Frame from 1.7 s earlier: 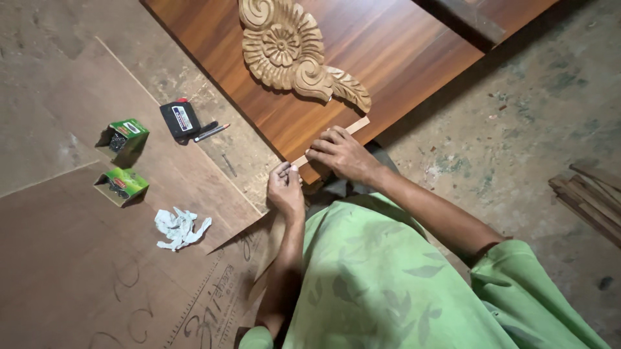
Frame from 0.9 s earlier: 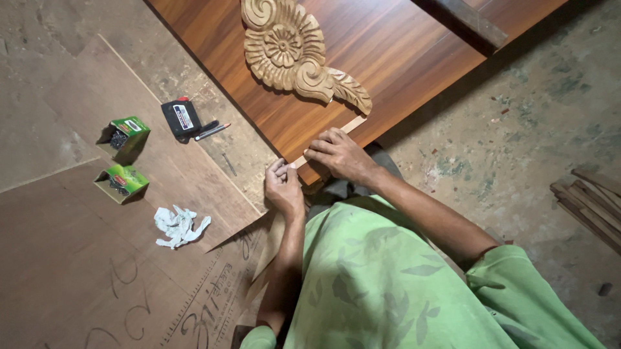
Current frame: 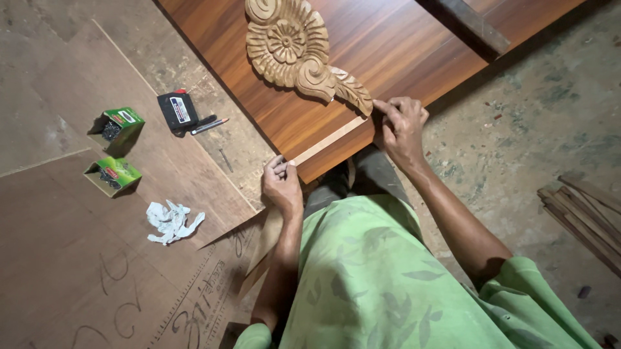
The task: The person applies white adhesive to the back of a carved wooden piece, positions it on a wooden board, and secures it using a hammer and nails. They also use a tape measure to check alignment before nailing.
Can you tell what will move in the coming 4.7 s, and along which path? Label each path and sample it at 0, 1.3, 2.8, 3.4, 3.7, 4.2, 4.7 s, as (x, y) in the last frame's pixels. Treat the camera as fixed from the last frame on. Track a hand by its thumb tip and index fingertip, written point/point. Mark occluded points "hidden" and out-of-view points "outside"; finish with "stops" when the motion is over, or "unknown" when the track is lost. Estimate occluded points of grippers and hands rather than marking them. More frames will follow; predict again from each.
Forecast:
wooden-handled hammer: (466, 21) (456, 6) (412, 148) (405, 154) (423, 88) (425, 71) (425, 71)
left hand: (290, 163)/(280, 156) (342, 106)/(357, 78) (342, 105)/(359, 78) (349, 110)/(361, 88) (332, 115)/(329, 84) (292, 163)/(281, 158) (295, 164)/(278, 157)
right hand: (389, 124)/(377, 103) (426, 6)/outside (424, 171)/(427, 169) (408, 180)/(407, 156) (425, 105)/(425, 72) (340, 148)/(326, 133) (340, 151)/(327, 140)

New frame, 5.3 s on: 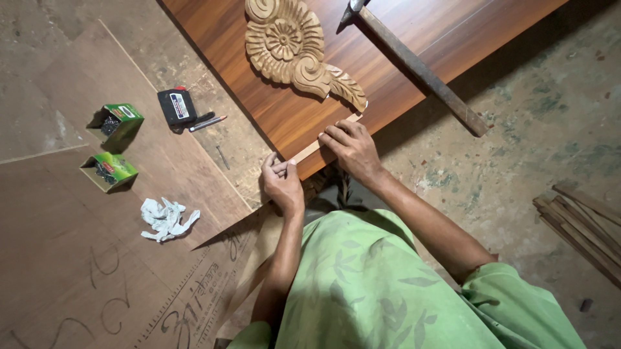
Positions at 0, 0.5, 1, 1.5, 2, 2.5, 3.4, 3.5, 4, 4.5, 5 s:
thin wooden strip: (315, 146) (320, 142) (319, 143) (317, 138) (314, 146) outside outside outside outside stops
wooden-handled hammer: (417, 68) (420, 65) (428, 125) (417, 115) (423, 80) (423, 53) (404, 31) stops
left hand: (292, 161)/(275, 153) (292, 160)/(271, 152) (292, 163)/(272, 156) (289, 159)/(272, 152) (277, 169)/(274, 163) (162, 10)/(162, 3) outside outside outside outside outside
right hand: (335, 147)/(322, 135) (399, 51)/(405, 30) (417, 111)/(417, 87) (408, 113)/(404, 90) (407, 70)/(416, 37) (408, 52)/(416, 26) (389, 31)/outside (365, 5)/outside outside outside outside

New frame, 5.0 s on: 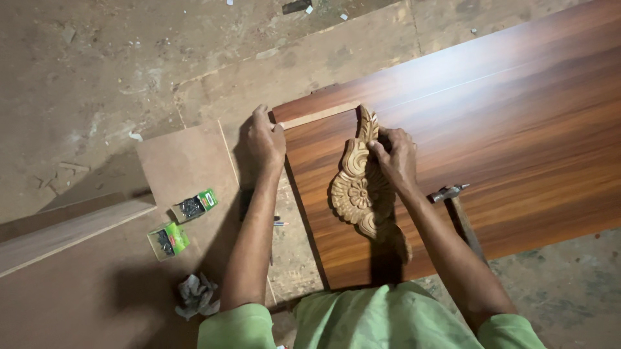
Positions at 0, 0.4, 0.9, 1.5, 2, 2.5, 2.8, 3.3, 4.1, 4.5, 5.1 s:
wooden-handled hammer: (470, 238) (470, 238) (470, 238) (470, 238) (471, 241) (429, 168) (446, 173) (473, 179) (474, 179) (466, 203) (470, 201)
black and red tape measure: (246, 204) (246, 204) (246, 204) (246, 204) (246, 204) (246, 204) (246, 204) (246, 204) (246, 204) (260, 205) (308, 261)
left hand: (275, 126)/(263, 105) (275, 122)/(262, 104) (275, 127)/(259, 109) (371, 133)/(359, 128) (370, 134)/(359, 128) (364, 132)/(355, 126) (368, 133)/(355, 127) (368, 137)/(361, 133) (250, 216)/(237, 212) (278, 217)/(250, 202) (312, 288)/(315, 246)
right hand: (370, 142)/(381, 131) (370, 142)/(379, 132) (370, 142)/(382, 133) (374, 140)/(381, 132) (457, 236)/(475, 228) (430, 185)/(432, 159) (450, 194)/(459, 176) (458, 191)/(463, 187) (462, 213)/(464, 197) (464, 226)/(476, 208) (333, 256)/(336, 250)

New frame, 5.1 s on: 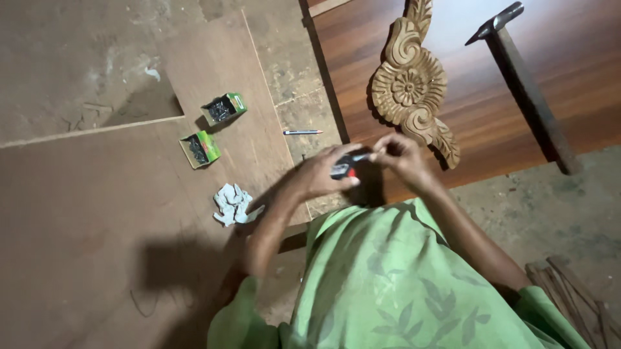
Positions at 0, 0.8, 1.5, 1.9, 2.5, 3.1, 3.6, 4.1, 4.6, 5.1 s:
black and red tape measure: (343, 169) (324, 118) (312, 125) (255, 158) (358, 183) (281, 167) (271, 140) (274, 139) (260, 101) (293, 33)
left hand: (352, 188)/(353, 147) (334, 126)/(332, 110) (327, 127)/(319, 108) (268, 153)/(247, 144) (376, 190)/(367, 157) (296, 176)/(292, 157) (282, 147)/(282, 126) (283, 146)/(282, 125) (274, 105)/(271, 82) (305, 38)/(301, 15)
right hand: (373, 157)/(376, 150) (413, 137)/(421, 123) (387, 170)/(382, 173) outside (398, 159)/(398, 136) (446, 117)/(458, 99) (432, 118)/(450, 95) stops

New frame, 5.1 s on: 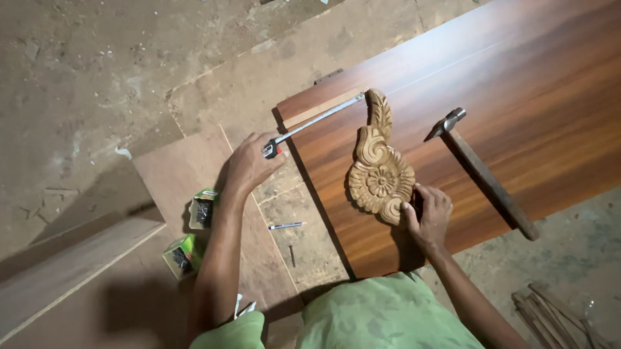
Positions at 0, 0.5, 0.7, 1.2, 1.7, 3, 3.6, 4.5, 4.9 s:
wooden-handled hammer: (488, 178) (488, 178) (488, 178) (488, 178) (488, 178) (489, 179) (488, 178) (477, 176) (467, 179)
black and red tape measure: (271, 149) (273, 142) (273, 140) (276, 139) (276, 142) (241, 242) stops
left hand: (283, 155)/(277, 133) (284, 147)/(278, 125) (284, 146)/(278, 124) (286, 145)/(276, 123) (286, 149)/(276, 125) (345, 103)/(337, 78) (347, 99)/(348, 88) (344, 96)/(354, 86) (343, 96)/(350, 90)
right hand: (405, 204)/(419, 185) (405, 204)/(418, 186) (404, 204)/(418, 186) (405, 204)/(417, 186) (403, 203)/(417, 186) (462, 161)/(475, 152) (461, 157)/(475, 149) (466, 157)/(480, 149) (444, 134)/(466, 120)

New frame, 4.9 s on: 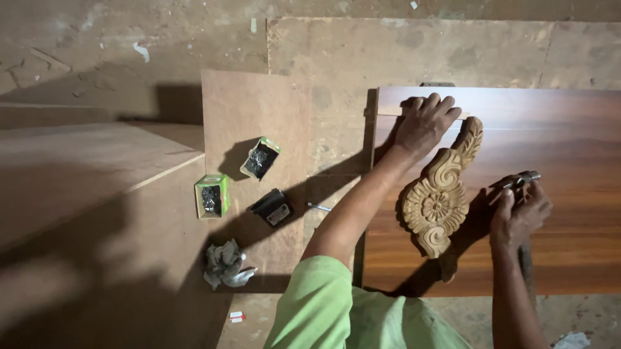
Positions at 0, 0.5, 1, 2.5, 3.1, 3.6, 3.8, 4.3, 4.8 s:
thin wooden strip: (423, 112) (416, 113) (388, 108) (378, 128) (389, 215) (398, 283) (404, 288) (409, 290) (403, 288)
wooden-handled hammer: (524, 242) (524, 242) (524, 242) (594, 143) outside (567, 341) outside outside outside
left hand: (443, 114)/(451, 111) (447, 117)/(450, 95) (448, 120)/(441, 102) (420, 125)/(422, 114) (412, 124)/(403, 114) (421, 288)/(429, 280) (423, 291)/(432, 285) stops
right hand: (507, 191)/(533, 188) (397, 119)/(369, 110) (404, 114)/(370, 112) (486, 132)/(468, 120) (524, 161)/(496, 144) (529, 304)/(546, 296) (537, 327)/(553, 321) (540, 348)/(556, 341) (530, 344)/(542, 336)

